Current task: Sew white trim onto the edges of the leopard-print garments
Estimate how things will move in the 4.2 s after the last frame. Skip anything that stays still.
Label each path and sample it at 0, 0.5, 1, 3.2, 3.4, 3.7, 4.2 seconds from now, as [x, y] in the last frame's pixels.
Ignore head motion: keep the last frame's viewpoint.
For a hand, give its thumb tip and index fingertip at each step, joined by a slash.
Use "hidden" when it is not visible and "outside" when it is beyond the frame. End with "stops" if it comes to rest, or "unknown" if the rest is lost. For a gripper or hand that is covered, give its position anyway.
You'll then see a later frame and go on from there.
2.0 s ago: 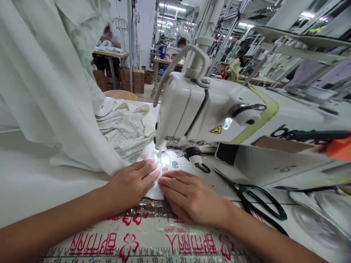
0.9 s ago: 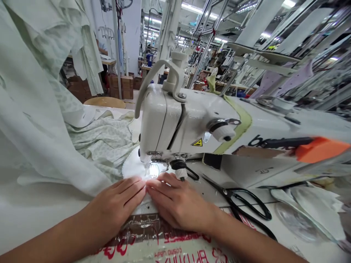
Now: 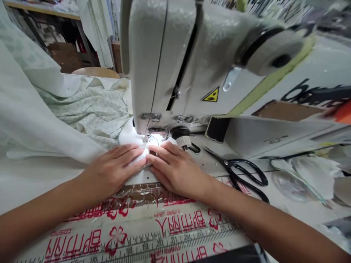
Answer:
pale leopard-print garment with white trim: [88, 117] [83, 108] [84, 101] [90, 139] [46, 150] hidden hidden
left hand: [136, 167]/[149, 160] [136, 158]/[147, 150] [135, 148]/[145, 144] [124, 70]/[121, 71] [110, 64]/[110, 71] unknown
right hand: [152, 167]/[147, 158] [157, 157]/[148, 148] [156, 158]/[149, 152] unknown

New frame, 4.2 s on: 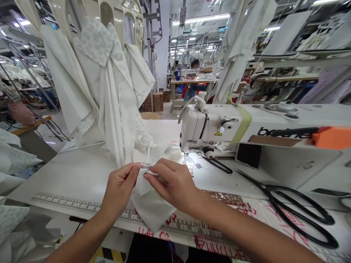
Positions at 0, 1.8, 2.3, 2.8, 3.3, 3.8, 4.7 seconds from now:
pale leopard-print garment with white trim: [137, 157] [142, 165] [138, 159] [135, 158] [136, 154] stops
large black scissors: [274, 194] [274, 194] [291, 203] [236, 194] [176, 184] [177, 182] [184, 190]
right hand: [149, 174]/[152, 177] [193, 191]/[191, 187] [322, 224]/[283, 195] unknown

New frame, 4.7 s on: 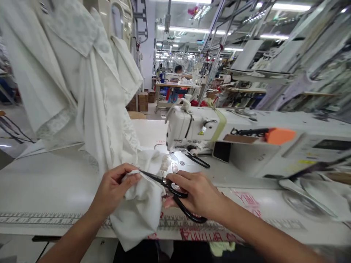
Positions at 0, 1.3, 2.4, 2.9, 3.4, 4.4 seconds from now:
pale leopard-print garment with white trim: [123, 157] [114, 161] [118, 160] [113, 158] [106, 157] [114, 146]
large black scissors: [173, 189] [233, 186] stops
left hand: [139, 177]/[140, 178] [118, 188]/[117, 191] [117, 186]/[116, 187] [124, 185]/[120, 188] [108, 178]/[113, 179] [104, 190]/[110, 193]
right hand: [168, 207]/[167, 182] [123, 188]/[119, 189] [130, 182]/[124, 184] [129, 183]/[126, 183] [124, 190]/[129, 180] [139, 168]/[139, 173]

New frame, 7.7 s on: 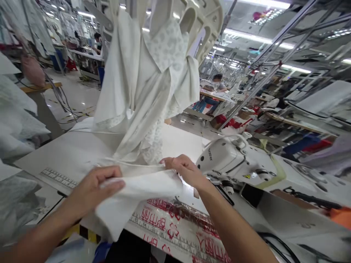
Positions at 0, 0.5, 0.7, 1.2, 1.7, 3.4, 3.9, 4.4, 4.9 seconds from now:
pale leopard-print garment with white trim: [140, 161] [125, 152] [130, 151] [127, 152] [122, 160] [135, 157] [135, 157] [135, 146] [136, 153]
large black scissors: [271, 245] [271, 245] [271, 245] [271, 245] [271, 245] [271, 245] [271, 245] [270, 250] [236, 237]
left hand: [124, 177]/[116, 189] [47, 142]/[40, 146] unknown
right hand: [171, 161]/[177, 178] [176, 148]/[175, 167] [179, 152]/[185, 166] [164, 169]/[172, 171] [147, 187]/[151, 198] outside outside outside/[272, 241] [215, 236]/[224, 201]

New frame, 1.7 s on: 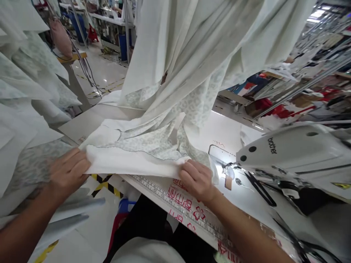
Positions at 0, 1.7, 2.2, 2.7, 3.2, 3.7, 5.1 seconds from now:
pale leopard-print garment with white trim: [148, 139] [161, 137] [161, 137] [163, 126] [166, 133] [156, 130] [172, 130]
large black scissors: [296, 245] [296, 245] [296, 245] outside [300, 250] [235, 149] [236, 196]
right hand: [179, 170]/[183, 182] outside outside outside/[331, 258] [287, 252]/[315, 216] [230, 157]/[236, 133] [235, 205]/[236, 178]

